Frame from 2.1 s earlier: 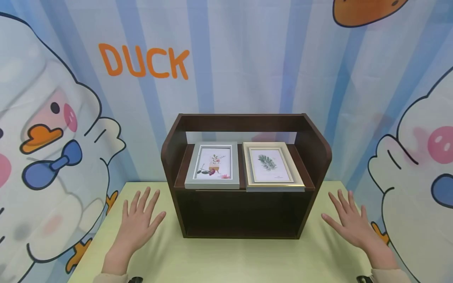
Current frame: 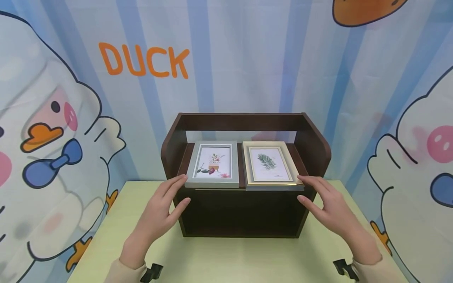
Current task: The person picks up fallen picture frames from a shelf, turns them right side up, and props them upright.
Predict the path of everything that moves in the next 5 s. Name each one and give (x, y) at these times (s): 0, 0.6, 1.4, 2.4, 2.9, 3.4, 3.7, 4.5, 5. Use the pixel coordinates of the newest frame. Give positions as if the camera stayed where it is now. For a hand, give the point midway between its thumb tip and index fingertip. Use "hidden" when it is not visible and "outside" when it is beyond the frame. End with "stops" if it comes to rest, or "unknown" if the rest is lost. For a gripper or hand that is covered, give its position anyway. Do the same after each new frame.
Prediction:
gray picture frame with flower print: (214, 164) (214, 164) (214, 164) (214, 163) (214, 163) (214, 160) (214, 158) (215, 153) (215, 150)
left hand: (192, 186) (201, 174) (202, 159) (196, 155) (195, 156) (195, 155) (195, 153) (195, 152) (194, 149)
right hand: (292, 185) (270, 171) (242, 156) (233, 155) (235, 154) (235, 153) (234, 153) (237, 150) (237, 147)

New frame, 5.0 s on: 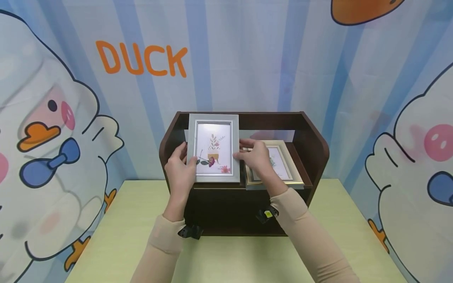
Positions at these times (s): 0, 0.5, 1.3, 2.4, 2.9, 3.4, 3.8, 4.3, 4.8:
gray picture frame with flower print: (214, 149) (213, 144) (212, 142) (212, 140) (213, 138) (211, 137) (212, 137) (214, 138) (217, 138)
left hand: (192, 148) (193, 145) (192, 144) (192, 146) (195, 148) (196, 150) (199, 152) (204, 155) (209, 156)
right hand: (235, 146) (235, 142) (234, 141) (235, 139) (240, 132) (240, 125) (237, 121) (231, 117) (222, 118)

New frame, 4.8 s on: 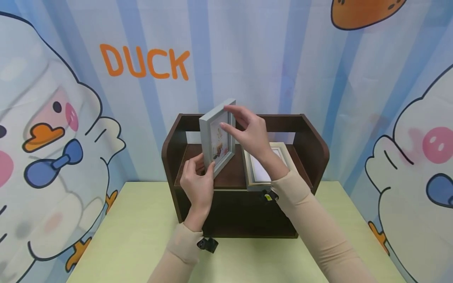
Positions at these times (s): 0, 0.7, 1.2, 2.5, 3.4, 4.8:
left hand: (211, 157) (217, 159) (224, 160) (217, 167) (199, 161) (196, 155)
right hand: (224, 119) (220, 121) (221, 124) (222, 124) (210, 126) (211, 122)

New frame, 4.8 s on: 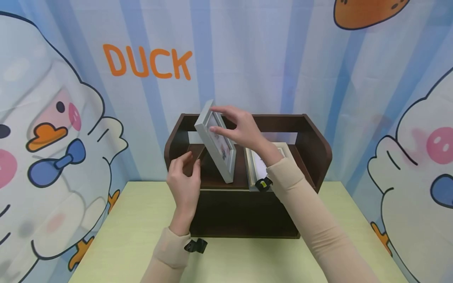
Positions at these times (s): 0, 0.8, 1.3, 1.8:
left hand: (198, 155) (213, 146) (209, 146) (201, 142)
right hand: (213, 122) (225, 128) (224, 131) (229, 134)

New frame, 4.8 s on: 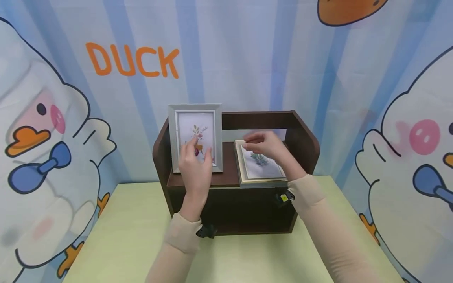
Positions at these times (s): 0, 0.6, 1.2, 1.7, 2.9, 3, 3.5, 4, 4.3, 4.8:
gold picture frame with green leaf print: (263, 162) (263, 162) (263, 162) (260, 162) (258, 146) (258, 145) (258, 141) stops
left hand: (205, 143) (236, 157) (240, 163) (238, 162) (234, 154) (234, 153) (233, 149) stops
right hand: (242, 144) (271, 147) (275, 158) (276, 155) (278, 143) (278, 142) (277, 138) stops

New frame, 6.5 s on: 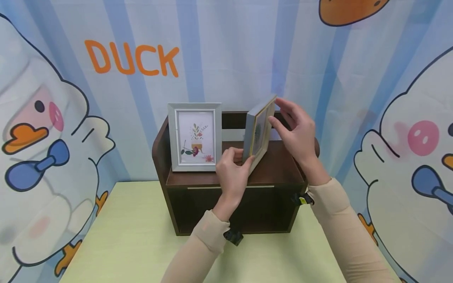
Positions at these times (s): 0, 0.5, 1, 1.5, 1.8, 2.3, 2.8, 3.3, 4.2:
gold picture frame with green leaf print: (259, 136) (261, 137) (264, 138) (269, 137) (270, 138) (270, 138) (268, 137) (266, 138) (261, 139)
left hand: (248, 153) (252, 155) (260, 157) (268, 161) (260, 161) (260, 163) (257, 163) (246, 160) (234, 158)
right hand: (270, 113) (261, 117) (263, 118) (268, 118) (270, 118) (269, 118) (267, 118) (263, 118) (253, 119)

